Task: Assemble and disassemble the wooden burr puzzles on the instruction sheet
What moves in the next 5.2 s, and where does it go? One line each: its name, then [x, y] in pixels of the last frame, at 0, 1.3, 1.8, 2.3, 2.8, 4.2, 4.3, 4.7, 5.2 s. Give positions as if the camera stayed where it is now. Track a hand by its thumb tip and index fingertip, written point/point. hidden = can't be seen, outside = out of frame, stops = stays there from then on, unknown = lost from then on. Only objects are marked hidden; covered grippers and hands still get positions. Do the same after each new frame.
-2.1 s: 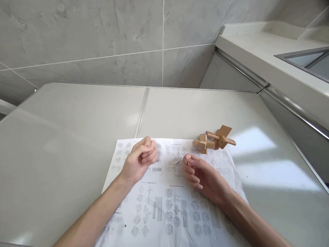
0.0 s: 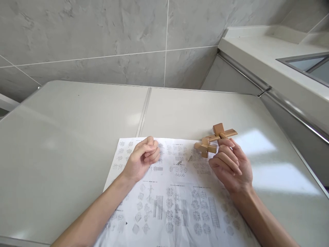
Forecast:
flat-slat wooden burr puzzle: [222, 134] [181, 170] [182, 174] [180, 166] [170, 156] [174, 164] [174, 166] [177, 172] [177, 177]
left hand: [157, 148]/[143, 153] [183, 182]/[186, 145] [186, 209]/[182, 144] [185, 202]/[179, 140] [176, 182]/[170, 135] [164, 177]/[181, 160] [165, 182]/[183, 163] [173, 192]/[190, 171] [178, 178]/[193, 177]
right hand: [226, 140]/[235, 147] [179, 186]/[194, 203] [181, 191]/[194, 200] [182, 178]/[179, 164] [184, 169]/[183, 175] [188, 167]/[186, 154] [188, 168]/[186, 154] [187, 170]/[184, 155] [186, 171]/[177, 166]

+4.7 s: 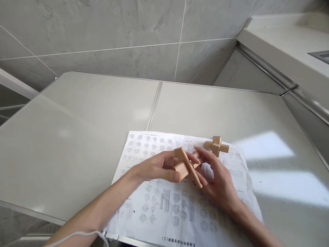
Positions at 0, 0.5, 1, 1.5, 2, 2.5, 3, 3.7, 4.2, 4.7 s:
left hand: [184, 185]/[201, 167] [190, 172]/[204, 173] [188, 165]/[207, 170] [189, 168]/[207, 178] [190, 171]/[203, 172] [190, 169]/[199, 172] [191, 170]/[197, 172] [192, 172]/[197, 175] [182, 166]/[192, 170] [187, 162]/[192, 167]
right hand: [196, 165]/[194, 151] [195, 167]/[187, 161] [195, 166]/[188, 162] [197, 170]/[189, 165] [195, 170]/[189, 164] [195, 169]/[189, 162] [195, 169]/[189, 163] [196, 170]/[188, 165] [202, 168]/[193, 162] [197, 164]/[190, 154]

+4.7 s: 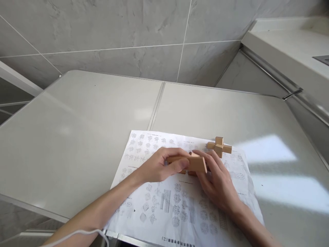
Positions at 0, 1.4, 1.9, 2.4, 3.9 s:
flat-slat wooden burr puzzle: [191, 164] [189, 165] [188, 167] [188, 166] [187, 176]
left hand: [190, 162]/[194, 168] [194, 179]/[178, 172] [196, 187]/[180, 177] [197, 189]/[180, 177] [196, 194]/[193, 164]
right hand: [198, 165]/[192, 154] [192, 164]/[192, 156] [191, 163]/[191, 155] [191, 164]/[188, 155] [194, 161]/[187, 155]

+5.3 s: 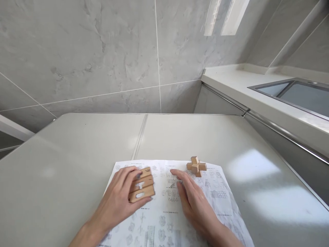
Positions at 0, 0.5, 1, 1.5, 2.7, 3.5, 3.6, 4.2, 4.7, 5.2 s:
flat-slat wooden burr puzzle: [141, 185] [121, 173] [118, 176] stops
small square-bar wooden burr puzzle: [196, 166] [196, 166] [196, 166] [196, 166] [194, 166] [177, 180] [173, 187] [168, 192] [173, 198] [171, 191]
left hand: [148, 195]/[142, 173] [130, 177]/[119, 161] [166, 187]/[165, 186] [165, 185]/[162, 190] [163, 189]/[161, 194] [166, 189]/[164, 173] [166, 196]/[168, 173] [164, 225]/[168, 178] [173, 231]/[172, 183] [175, 215]/[171, 177]
right hand: [180, 185]/[171, 173] [178, 186]/[170, 176] [180, 183]/[173, 184] [182, 177]/[176, 175] [185, 173]/[186, 169] [177, 199]/[173, 208] [175, 205]/[172, 215] [176, 197]/[172, 196] [171, 201]/[171, 202] [172, 194]/[171, 186]

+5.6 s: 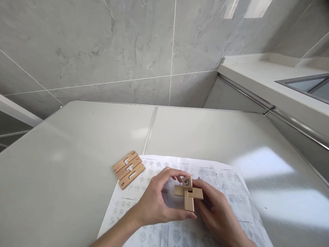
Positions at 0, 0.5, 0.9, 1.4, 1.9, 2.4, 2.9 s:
small square-bar wooden burr puzzle: [189, 193] [185, 186] [179, 177] [185, 188] [178, 187] [175, 193] [157, 204]
left hand: [199, 223]/[191, 177] [195, 209]/[185, 171] [186, 193]/[175, 163] [194, 218]/[183, 171] [171, 203]/[166, 179] [179, 215]/[175, 182] [163, 209]/[171, 194]
right hand: [194, 195]/[184, 186] [188, 195]/[186, 183] [186, 191]/[186, 189] [195, 192]/[189, 198] [195, 182]/[195, 181] [186, 196]/[190, 200] [183, 211]/[175, 207]

